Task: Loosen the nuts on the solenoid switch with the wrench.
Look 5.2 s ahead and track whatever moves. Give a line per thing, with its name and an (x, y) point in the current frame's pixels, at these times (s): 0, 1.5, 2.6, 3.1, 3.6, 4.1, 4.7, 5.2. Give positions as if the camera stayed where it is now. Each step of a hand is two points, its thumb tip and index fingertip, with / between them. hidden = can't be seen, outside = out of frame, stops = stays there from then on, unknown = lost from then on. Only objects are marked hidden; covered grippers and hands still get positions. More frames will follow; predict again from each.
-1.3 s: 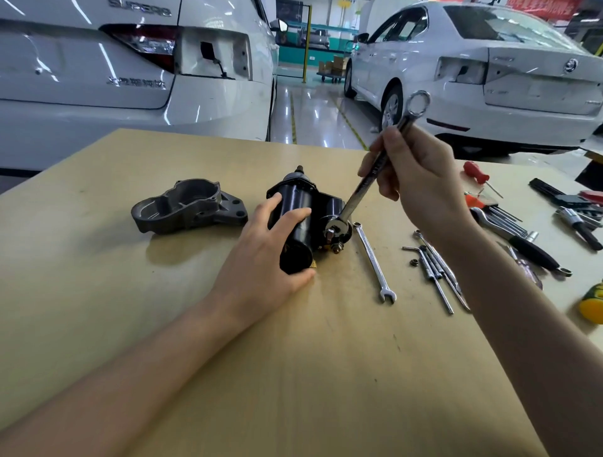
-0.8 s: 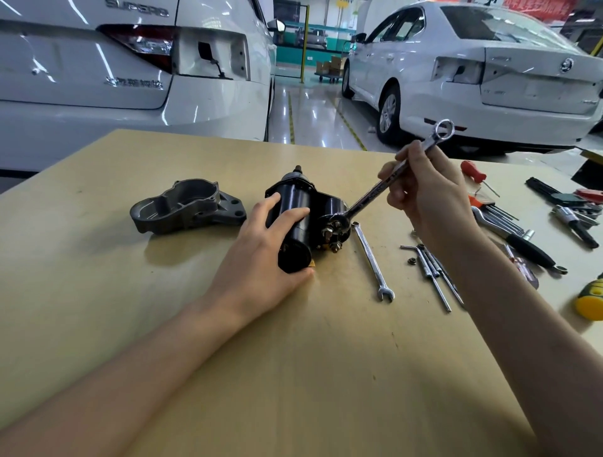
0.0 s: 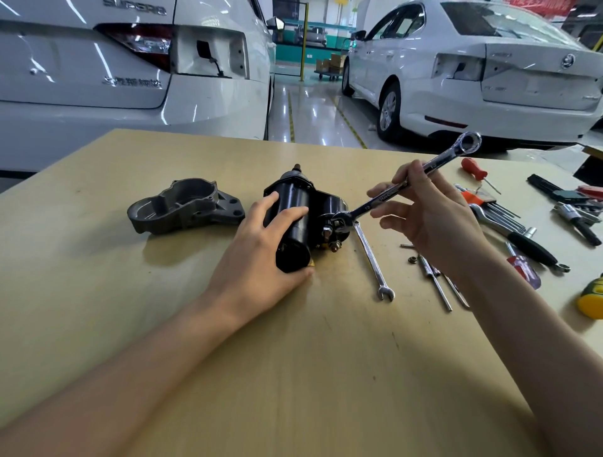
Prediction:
large silver combination wrench: (403, 185) (400, 194) (418, 176) (406, 188) (388, 176) (294, 170) (377, 193) (325, 203)
left hand: (313, 270)/(308, 206) (313, 271)/(309, 205) (313, 271)/(309, 206) (309, 268)/(306, 207) (311, 270)/(307, 207) (313, 268)/(287, 196) (305, 250)/(290, 189) (304, 249)/(286, 188)
right hand: (412, 161)/(396, 182) (401, 175)/(387, 196) (410, 171)/(398, 170) (400, 177)/(397, 183) (364, 183)/(368, 188) (289, 192)/(300, 204) (345, 222)/(345, 206) (318, 253)/(321, 209)

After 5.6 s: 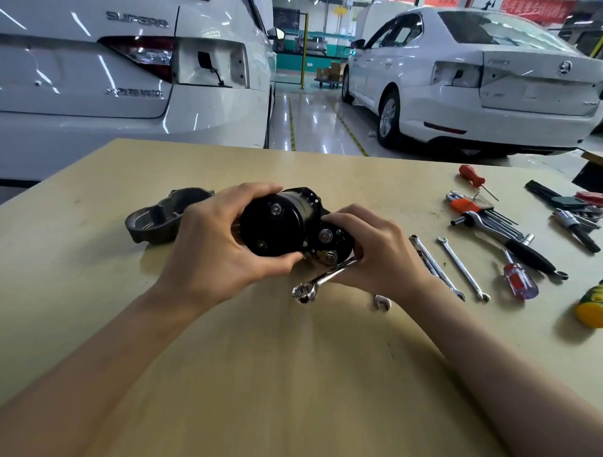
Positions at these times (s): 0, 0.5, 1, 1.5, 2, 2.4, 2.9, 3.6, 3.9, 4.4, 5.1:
large silver combination wrench: (336, 270) (367, 240) (360, 258) (436, 193) (442, 192) (431, 211) (401, 118) (354, 263) (363, 240) (378, 203) (412, 117)
black starter motor with solenoid: (288, 223) (291, 192) (269, 205) (242, 186) (252, 192) (252, 197) (238, 190) (232, 190) (231, 190) (223, 187) (214, 184)
left hand: (302, 258)/(285, 187) (299, 227)/(249, 131) (300, 244)/(259, 182) (295, 203)/(232, 171) (296, 206)/(238, 171) (297, 208)/(240, 178) (282, 198)/(228, 168) (280, 196)/(238, 173) (282, 188)/(260, 173) unknown
right hand: (310, 265)/(324, 219) (316, 252)/(325, 211) (308, 256)/(318, 202) (428, 158)/(389, 185) (403, 147)/(371, 180) (395, 159)/(355, 190) (389, 84)/(348, 132) (321, 206)/(318, 200) unknown

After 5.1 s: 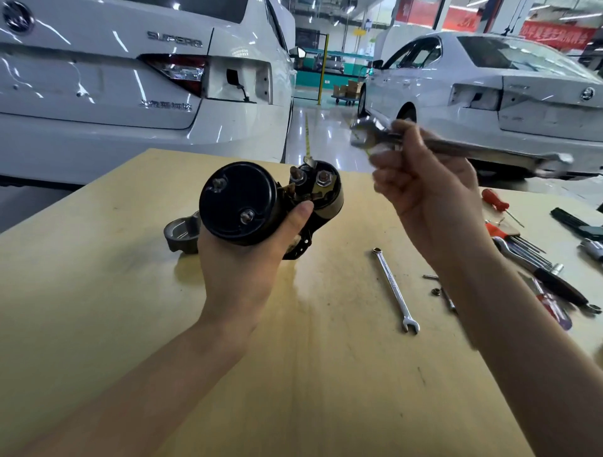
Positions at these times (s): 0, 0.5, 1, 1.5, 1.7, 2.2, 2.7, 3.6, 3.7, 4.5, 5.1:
large silver combination wrench: (457, 149) (378, 263) (338, 272) (426, 209) (425, 180) (428, 213) (422, 190) (439, 192) (453, 202) (429, 143) (444, 208)
black starter motor with solenoid: (263, 203) (262, 202) (268, 205) (270, 204) (278, 208) (274, 207) (270, 206) (267, 204) (266, 204) (290, 217) (294, 220)
left hand: (309, 209)/(273, 189) (308, 205)/(266, 189) (312, 209)/(272, 189) (310, 211)/(269, 189) (322, 220)/(273, 190) (317, 215)/(274, 191) (314, 213)/(273, 190) (311, 209)/(270, 189) (311, 209)/(270, 188) (329, 237)/(282, 201) (342, 235)/(282, 199)
right hand: (394, 147)/(378, 141) (364, 208)/(366, 192) (327, 226)/(358, 230) (365, 193)/(361, 212) (376, 185)/(373, 204) (464, 152)/(433, 186) (470, 156)/(433, 185) (461, 151)/(432, 194) (457, 153)/(431, 204) (451, 75)/(426, 136) (448, 186)/(425, 197)

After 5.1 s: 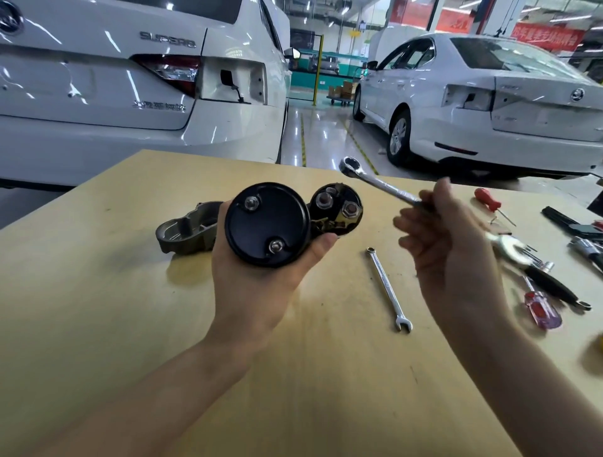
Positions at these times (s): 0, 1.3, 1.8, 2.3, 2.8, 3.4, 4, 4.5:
large silver combination wrench: (433, 208) (366, 129) (426, 221) (413, 237) (370, 121) (425, 163) (419, 243) (431, 177)
black starter motor with solenoid: (285, 221) (288, 225) (270, 215) (259, 210) (267, 212) (269, 213) (259, 210) (264, 211)
left hand: (332, 236)/(274, 200) (335, 242)/(279, 206) (319, 224)/(265, 199) (304, 213)/(260, 193) (311, 220)/(262, 195) (313, 224)/(267, 197) (305, 215)/(264, 193) (308, 218)/(263, 193)
right hand: (437, 186)/(415, 198) (360, 54)/(359, 123) (450, 183)/(410, 214) (443, 204)/(391, 226) (393, 51)/(367, 110) (460, 114)/(440, 151) (392, 222)/(384, 221) (434, 119)/(395, 166)

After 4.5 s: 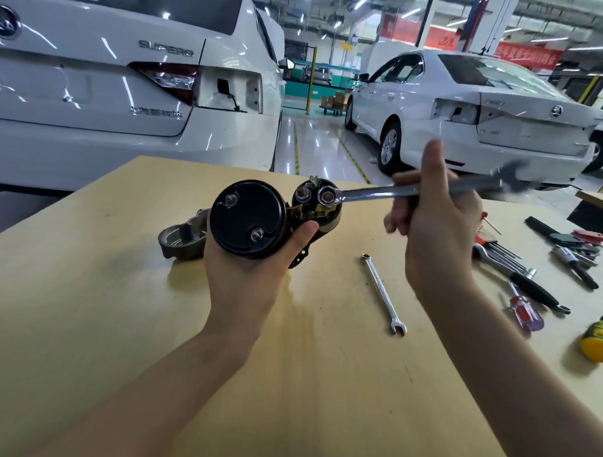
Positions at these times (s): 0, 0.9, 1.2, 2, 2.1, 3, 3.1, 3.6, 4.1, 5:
large silver combination wrench: (424, 188) (421, 226) (415, 232) (319, 136) (322, 137) (352, 237) (357, 232) (355, 238) (358, 254) (353, 251)
black starter motor with solenoid: (269, 218) (268, 219) (268, 218) (277, 222) (283, 224) (280, 230) (301, 243) (340, 284) (352, 291) (343, 287)
left hand: (312, 225)/(267, 201) (311, 225)/(263, 201) (311, 223)/(263, 201) (321, 234)/(272, 207) (325, 238)/(276, 208) (329, 252)/(283, 222) (349, 275)/(303, 234) (384, 352)/(350, 292) (394, 364)/(363, 289) (361, 342)/(343, 281)
right hand: (426, 136)/(392, 178) (397, 223)/(400, 213) (381, 225)/(391, 224) (314, 137)/(312, 157) (321, 135)/(315, 155) (313, 227)/(314, 247) (323, 224)/(322, 227) (327, 250)/(323, 227) (331, 268)/(313, 233) (339, 254)/(333, 243)

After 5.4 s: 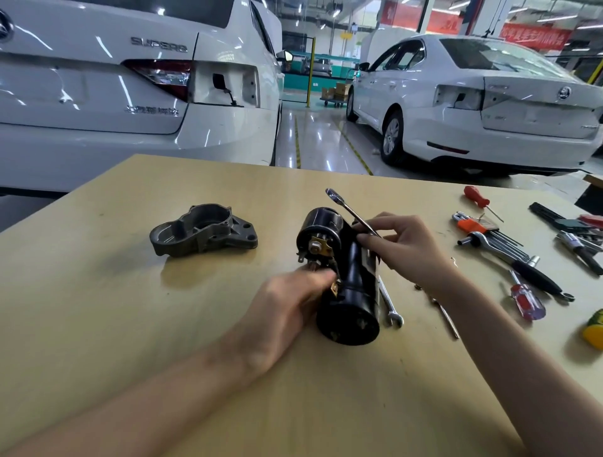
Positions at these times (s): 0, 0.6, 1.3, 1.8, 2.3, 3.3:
large silver combination wrench: (374, 234) (419, 203) (389, 235) (380, 242) (379, 243) (299, 212)
black starter motor with solenoid: (343, 276) (356, 279) (335, 280) (329, 277) (329, 277) (318, 278)
left hand: (333, 280)/(344, 269) (303, 242)/(324, 251) (294, 240)/(289, 239) (285, 232)/(286, 236) (283, 233)/(286, 232) (292, 241)/(281, 242)
right hand: (359, 236)/(350, 231) (415, 179)/(391, 198) (380, 219)/(371, 235) (386, 240)/(358, 235) (379, 244)/(353, 233) (292, 230)/(278, 226)

